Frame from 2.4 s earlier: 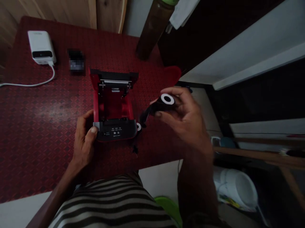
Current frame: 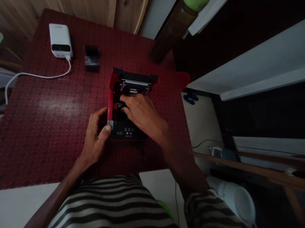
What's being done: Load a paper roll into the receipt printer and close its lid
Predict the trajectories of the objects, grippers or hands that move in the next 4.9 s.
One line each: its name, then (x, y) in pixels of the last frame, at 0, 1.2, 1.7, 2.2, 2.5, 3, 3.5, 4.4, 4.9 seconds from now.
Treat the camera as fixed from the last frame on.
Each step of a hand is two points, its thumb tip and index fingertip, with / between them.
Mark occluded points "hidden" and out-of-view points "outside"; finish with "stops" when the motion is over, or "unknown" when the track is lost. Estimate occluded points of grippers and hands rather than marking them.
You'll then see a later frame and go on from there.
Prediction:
left hand: (109, 123)/(109, 109) (117, 56)/(116, 70) (118, 90)/(109, 80) (119, 113)/(112, 96) (120, 113)/(113, 96) (111, 121)/(109, 109) (112, 120)/(109, 109) (115, 129)/(111, 107) (114, 128)/(109, 107)
right hand: (124, 106)/(117, 106) (136, 112)/(128, 120) (138, 120)/(129, 123) (137, 122)/(128, 124) (136, 123)/(130, 123) (128, 138)/(147, 117) (129, 136)/(144, 119) (124, 105)/(117, 107) (123, 104)/(116, 101)

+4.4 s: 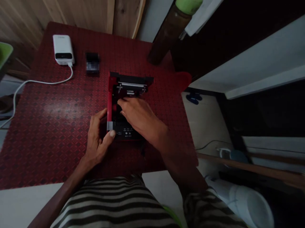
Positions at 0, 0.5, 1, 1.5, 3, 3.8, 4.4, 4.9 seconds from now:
black paper roll with white end: (121, 110) (120, 108) (119, 107) (151, 99) stops
black paper roll with white end: (148, 131) (148, 131) (148, 131) (148, 131) (151, 128) (122, 110) stops
right hand: (123, 107)/(117, 109) (123, 106)/(116, 103) (123, 103)/(116, 97) (145, 102)/(147, 95) (149, 133)/(148, 126) (129, 111)/(121, 109) (130, 107)/(119, 110) (123, 115)/(121, 125)

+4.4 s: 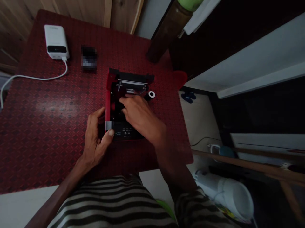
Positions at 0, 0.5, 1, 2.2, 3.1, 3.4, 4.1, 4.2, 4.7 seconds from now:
red and black receipt printer with hinged lid: (126, 108) (127, 108) (128, 109) (126, 114) (124, 114) (125, 114) (126, 108) stops
left hand: (113, 130)/(108, 108) (113, 130)/(108, 109) (112, 61)/(112, 74) (114, 113)/(108, 100) (110, 120)/(107, 109) (110, 120)/(108, 108) (109, 126)/(108, 108) (109, 128)/(109, 108) (107, 129)/(106, 108)
right hand: (128, 106)/(118, 109) (122, 115)/(120, 124) (129, 121)/(120, 124) (131, 124)/(128, 117) (121, 139)/(140, 119) (122, 138)/(140, 120) (134, 112)/(125, 112) (124, 108)/(118, 111) (123, 103)/(114, 102)

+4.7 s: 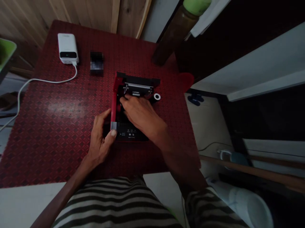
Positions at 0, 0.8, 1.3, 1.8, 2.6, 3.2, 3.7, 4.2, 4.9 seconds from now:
black paper roll with white end: (155, 98) (155, 98) (155, 98) (155, 99) (134, 108) (126, 111) (127, 112) (131, 114) hidden
black paper roll with white end: (123, 109) (169, 123) (158, 126) stops
left hand: (114, 130)/(112, 109) (114, 129)/(114, 109) (113, 129)/(112, 109) (113, 129)/(113, 109) (114, 129)/(113, 110) (114, 129)/(112, 109) (115, 129)/(114, 110) (119, 69)/(116, 71) (121, 113)/(113, 100)
right hand: (128, 105)/(120, 103) (161, 126)/(163, 118) (157, 135)/(153, 118) (150, 104)/(154, 96) (139, 116)/(132, 111) (132, 110)/(126, 113) (134, 117)/(122, 125) (138, 119)/(129, 124) (141, 126)/(132, 126)

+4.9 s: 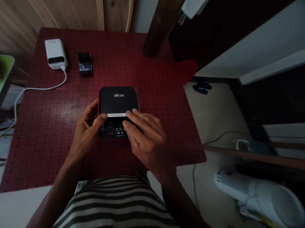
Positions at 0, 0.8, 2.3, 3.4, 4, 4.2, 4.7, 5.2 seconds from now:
black paper roll with white end: hidden hidden (114, 109) (158, 92) (147, 101) stops
black paper roll with white end: (147, 121) (147, 121) (147, 121) (147, 121) (147, 121) (147, 121) (146, 122) (139, 112)
left hand: (108, 112)/(102, 100) (105, 123)/(102, 108) (101, 124)/(102, 108) stops
right hand: (128, 123)/(120, 124) (126, 138)/(141, 115) (119, 108)/(114, 112) (152, 94)/(158, 90) (143, 104)/(142, 98) (147, 110)/(148, 97) (142, 125)/(141, 118) (139, 120)/(142, 107)

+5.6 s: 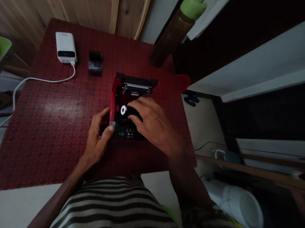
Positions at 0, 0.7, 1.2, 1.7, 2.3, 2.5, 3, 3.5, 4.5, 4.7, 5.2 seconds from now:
left hand: (112, 124)/(111, 109) (112, 124)/(112, 109) (112, 120)/(112, 109) (118, 59)/(119, 78) (122, 114)/(114, 102) (122, 115)/(116, 103) (115, 117)/(112, 106) (111, 120)/(111, 110) stops
right hand: (131, 114)/(125, 112) (132, 110)/(120, 112) (131, 117)/(128, 125) (137, 118)/(131, 126) (140, 126)/(131, 124) (139, 127)/(129, 127) (145, 135)/(155, 115) (132, 138)/(140, 123) (152, 130)/(150, 117) (146, 108)/(135, 103) (128, 111)/(126, 113)

